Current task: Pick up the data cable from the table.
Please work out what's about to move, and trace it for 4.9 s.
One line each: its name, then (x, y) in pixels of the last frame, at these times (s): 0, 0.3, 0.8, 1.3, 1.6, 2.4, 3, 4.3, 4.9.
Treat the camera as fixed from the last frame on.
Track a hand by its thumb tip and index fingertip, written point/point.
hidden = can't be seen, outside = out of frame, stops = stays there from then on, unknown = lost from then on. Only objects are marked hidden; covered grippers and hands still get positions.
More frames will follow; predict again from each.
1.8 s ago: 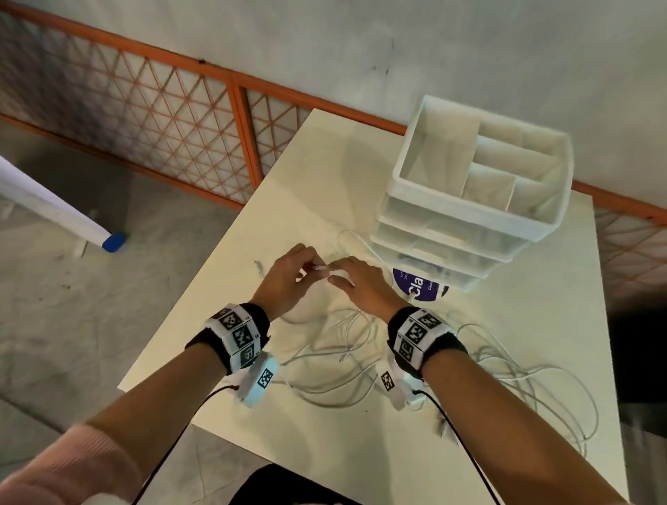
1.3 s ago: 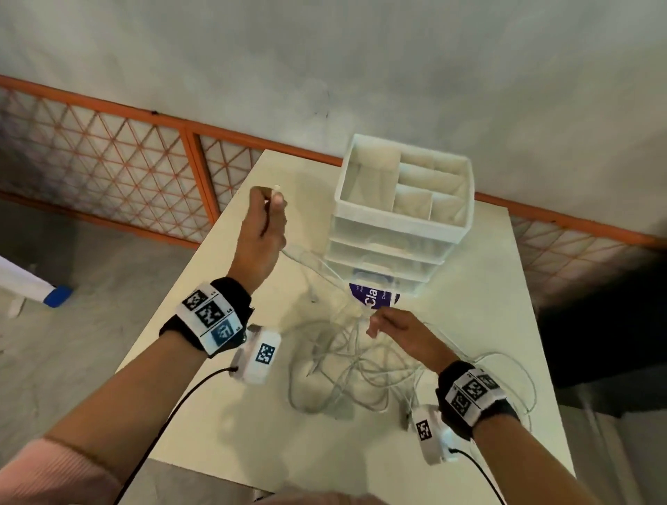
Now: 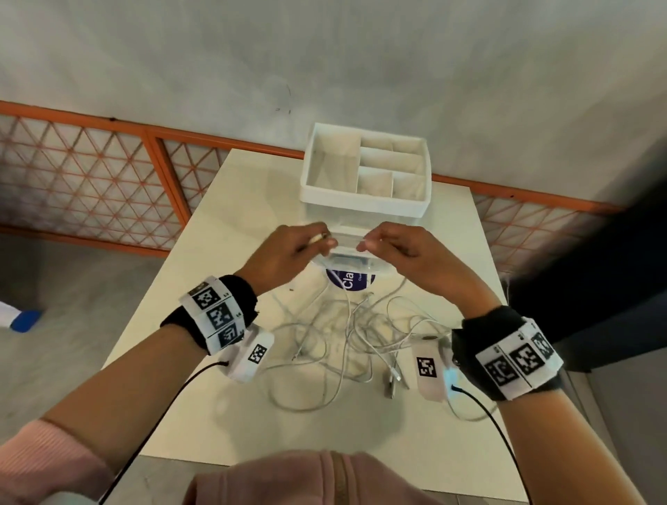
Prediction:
bunch of white data cables: (349, 328) (353, 330) (342, 335) (333, 335) (344, 330) (337, 325) (349, 328) (371, 324) (370, 332)
left hand: (336, 241)/(326, 254) (273, 203)/(265, 215) (300, 261)/(279, 272) (297, 256)/(282, 263) (336, 237)/(315, 259) (305, 177)/(304, 201) (342, 250)/(333, 249) (315, 189)/(317, 196) (330, 238)/(326, 202)
right hand: (369, 238)/(364, 251) (412, 315)/(408, 326) (359, 308)/(356, 307) (341, 331)/(337, 312) (343, 297)/(337, 288) (358, 311)/(370, 325) (381, 269)/(399, 288) (415, 300)/(416, 312) (428, 288)/(431, 303)

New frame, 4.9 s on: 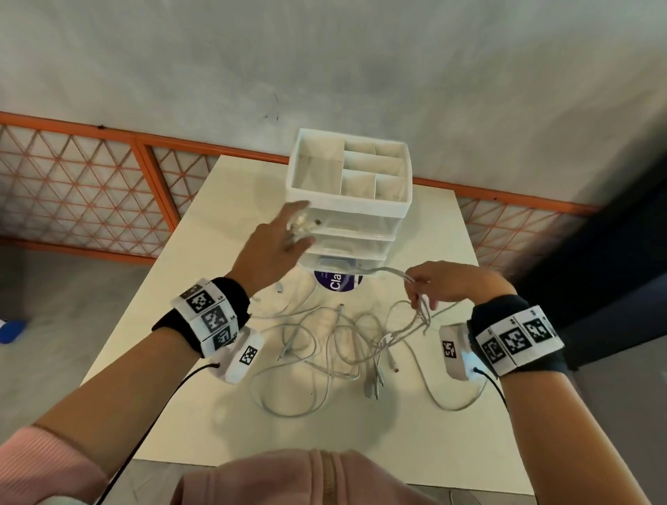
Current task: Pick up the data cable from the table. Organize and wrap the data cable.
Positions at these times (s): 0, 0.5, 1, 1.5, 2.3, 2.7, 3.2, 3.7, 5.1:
bunch of white data cables: (354, 328) (357, 328) (339, 332) (324, 337) (331, 331) (326, 330) (333, 328) (363, 316) (345, 338)
left hand: (314, 237)/(309, 203) (322, 223)/(314, 226) (314, 221)/(298, 217) (302, 283)/(289, 275) (337, 253)/(330, 270) (341, 234)/(341, 248) (329, 290)/(316, 267) (238, 175)/(230, 188) (347, 265)/(333, 245)
right hand: (410, 285)/(413, 298) (408, 287)/(406, 282) (415, 344)/(413, 343) (334, 355)/(336, 343) (328, 305)/(334, 308) (303, 305)/(303, 313) (368, 278)/(381, 272) (399, 258)/(427, 258) (348, 240)/(352, 265)

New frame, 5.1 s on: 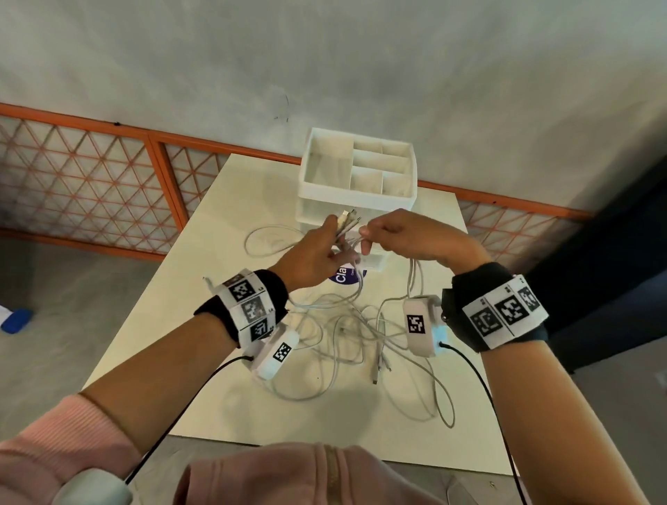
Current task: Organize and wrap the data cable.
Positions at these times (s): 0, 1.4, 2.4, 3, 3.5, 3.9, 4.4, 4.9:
bunch of white data cables: (354, 318) (357, 294) (322, 294) (317, 291) (342, 309) (344, 304) (334, 302) (352, 314)
left hand: (357, 252)/(345, 233) (250, 213)/(246, 203) (243, 236)/(236, 219) (244, 215)/(235, 207) (345, 273)/(327, 247) (357, 247)/(355, 228) (337, 176)/(325, 193) (349, 276)/(336, 268)
right hand: (360, 226)/(363, 250) (420, 295)/(429, 300) (363, 301)/(357, 299) (381, 323)/(382, 319) (358, 244)/(363, 241) (342, 225)/(352, 221) (308, 295)/(317, 297) (354, 253)/(370, 262)

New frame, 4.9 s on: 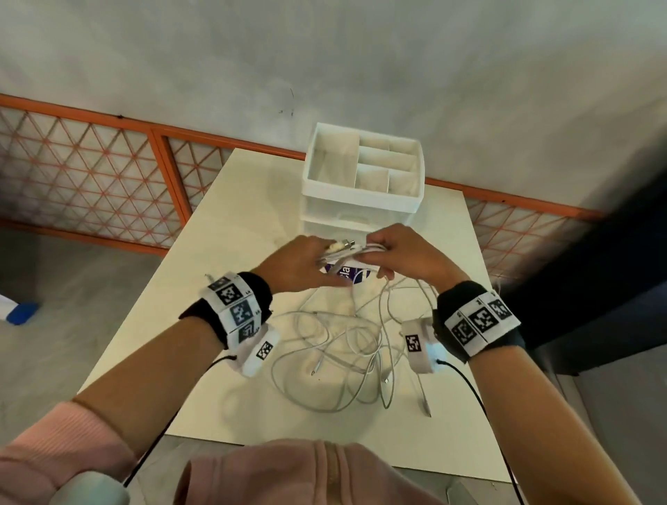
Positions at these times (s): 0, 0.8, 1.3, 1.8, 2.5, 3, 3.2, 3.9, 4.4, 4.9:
bunch of white data cables: (354, 318) (354, 288) (375, 282) (381, 250) (348, 306) (354, 312) (346, 313) (320, 274) (352, 280) (366, 248)
left hand: (352, 279)/(339, 270) (313, 221)/(297, 204) (337, 195)/(339, 205) (282, 168)/(279, 179) (332, 245)/(321, 245) (360, 276)/(351, 254) (363, 259)/(358, 257) (306, 164)/(302, 198) (333, 253)/(325, 260) (279, 179)/(275, 195)
right hand: (358, 254)/(374, 264) (393, 218)/(403, 245) (376, 252)/(386, 255) (401, 275)/(420, 281) (414, 370)/(419, 363) (377, 283)/(367, 278) (356, 261)/(360, 276) (326, 303)/(342, 295) (347, 250)/(362, 260) (386, 222)/(397, 246)

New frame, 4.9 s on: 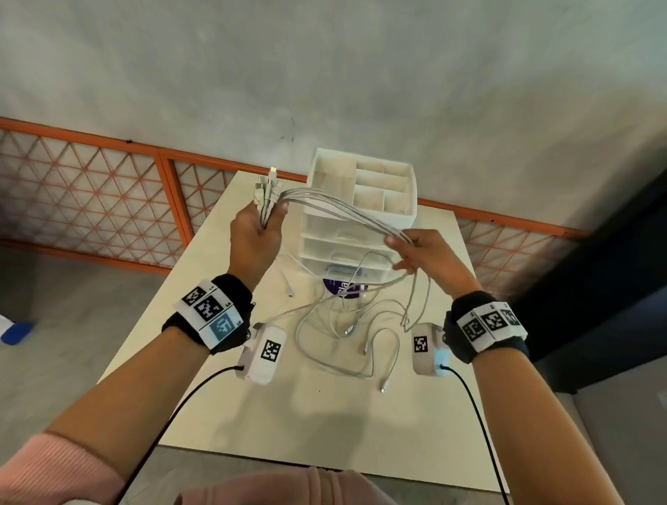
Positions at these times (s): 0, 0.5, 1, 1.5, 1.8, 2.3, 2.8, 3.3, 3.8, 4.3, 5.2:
bunch of white data cables: (365, 260) (345, 268) (336, 214) (337, 261) (353, 298) (364, 304) (351, 305) (339, 281) (360, 268) (357, 225) (330, 301)
left hand: (286, 197)/(281, 212) (338, 257)/(337, 219) (276, 173)/(265, 196) (290, 240)/(283, 252) (322, 267)/(312, 278) (349, 280)/(340, 265) (366, 249)/(366, 263) (344, 189)/(343, 217) (342, 271)/(330, 266) (300, 208)/(291, 222) (310, 228)/(310, 250)
right hand: (383, 236)/(393, 258) (351, 218)/(363, 252) (369, 282)/(394, 290) (388, 297)/(398, 276) (393, 349)/(385, 344) (374, 375)/(370, 366) (357, 239)/(365, 233) (310, 292)/(305, 293) (345, 252)/(353, 258) (370, 253)/(400, 257) (337, 262)/(342, 246)

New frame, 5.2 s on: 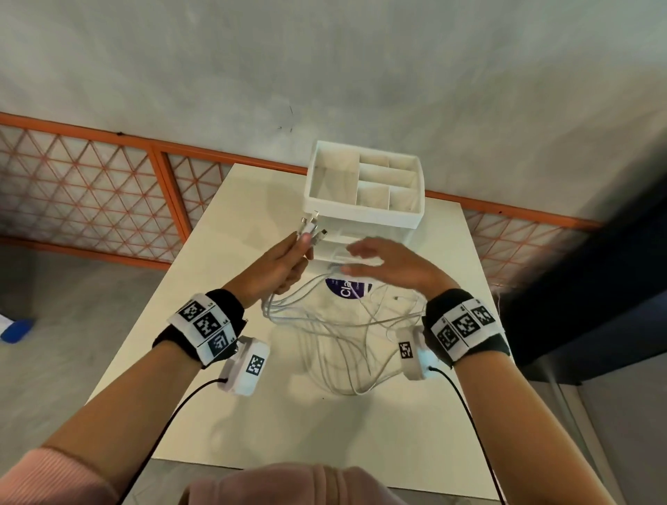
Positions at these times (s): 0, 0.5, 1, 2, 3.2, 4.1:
bunch of white data cables: (333, 312) (331, 307) (334, 305) (335, 298) (333, 297) (324, 285)
left hand: (310, 233)/(311, 257) (319, 233)/(333, 262) (327, 239)/(326, 244) (329, 220)/(340, 219) (339, 233)/(335, 254) (327, 199)/(329, 231)
right hand: (340, 269)/(346, 249) (329, 231)/(328, 228) (338, 226)/(337, 228) (336, 221)/(338, 216) (342, 214)/(342, 215) (309, 280)/(307, 269)

